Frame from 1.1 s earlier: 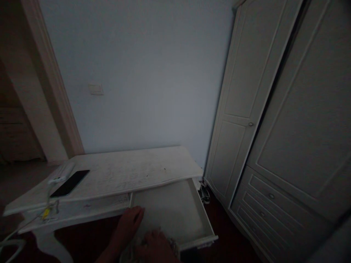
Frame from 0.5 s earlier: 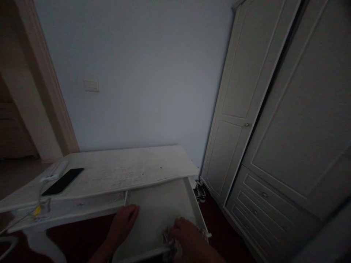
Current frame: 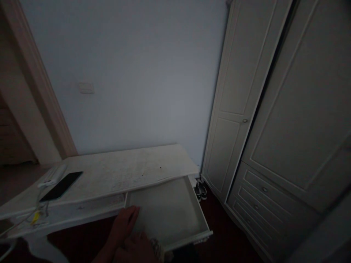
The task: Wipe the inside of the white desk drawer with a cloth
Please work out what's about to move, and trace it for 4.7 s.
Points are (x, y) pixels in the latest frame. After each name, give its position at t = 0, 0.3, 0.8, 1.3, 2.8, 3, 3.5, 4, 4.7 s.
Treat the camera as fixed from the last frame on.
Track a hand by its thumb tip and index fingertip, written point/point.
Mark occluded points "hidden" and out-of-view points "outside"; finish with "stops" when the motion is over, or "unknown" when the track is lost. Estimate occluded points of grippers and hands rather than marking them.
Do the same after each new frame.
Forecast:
patterned beige cloth: (155, 249) (165, 246) (186, 237) (174, 238) (169, 244) (157, 251) (179, 238) (157, 246) (198, 221)
right hand: outside/(118, 254) (129, 261)/(132, 249) (186, 262)/(181, 236) (140, 262)/(142, 247) (132, 256)/(134, 246) (151, 260)/(152, 241) (177, 260)/(173, 230) (122, 257)/(121, 254) (198, 222)/(200, 215)

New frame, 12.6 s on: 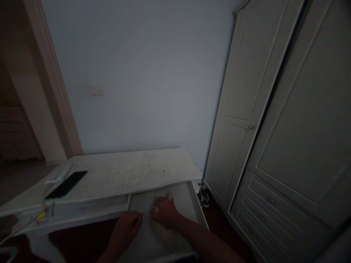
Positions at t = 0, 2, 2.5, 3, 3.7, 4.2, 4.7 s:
patterned beige cloth: (165, 223) hidden hidden (164, 250) (161, 254) (167, 256) (128, 254)
right hand: (151, 214)/(154, 209) (180, 253)/(178, 247) outside/(176, 249) outside/(178, 250) outside/(176, 251) outside/(178, 250) outside/(177, 250)

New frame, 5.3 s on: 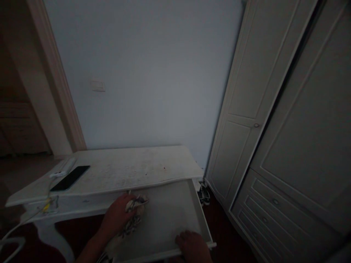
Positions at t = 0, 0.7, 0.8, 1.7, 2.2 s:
patterned beige cloth: (131, 218) (134, 230) (133, 232) (132, 219) (131, 219)
left hand: (135, 208)/(136, 199) (121, 246)/(136, 212) (120, 244)/(136, 212) (125, 223)/(136, 203) (125, 222)/(137, 201)

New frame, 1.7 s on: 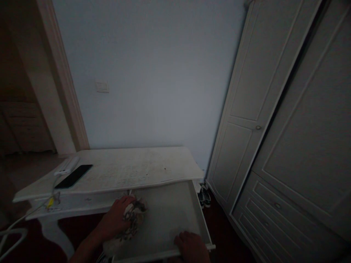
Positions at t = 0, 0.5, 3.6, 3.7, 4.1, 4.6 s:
patterned beige cloth: (132, 218) (132, 218) (153, 247) (171, 246) (171, 248) (137, 248)
left hand: (125, 222)/(137, 202) (125, 221)/(137, 201) (143, 260)/(153, 244) (162, 261)/(168, 244) (160, 247)/(169, 238) outside/(136, 244)
right hand: outside/(177, 245) outside/(177, 245) outside/(178, 250) (174, 258)/(179, 250) (174, 255)/(178, 246) (183, 260)/(188, 244)

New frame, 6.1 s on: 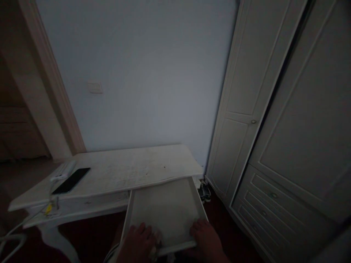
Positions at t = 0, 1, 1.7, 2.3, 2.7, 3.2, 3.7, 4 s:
patterned beige cloth: (154, 245) hidden (191, 237) (143, 244) (187, 241) (167, 241) (158, 243) (190, 241)
right hand: (185, 254)/(190, 237) (187, 253)/(191, 238) (194, 235)/(190, 232) (186, 255)/(190, 236) (189, 252)/(190, 237) (187, 252)/(191, 238) (187, 255)/(191, 237) (192, 244)/(191, 235)

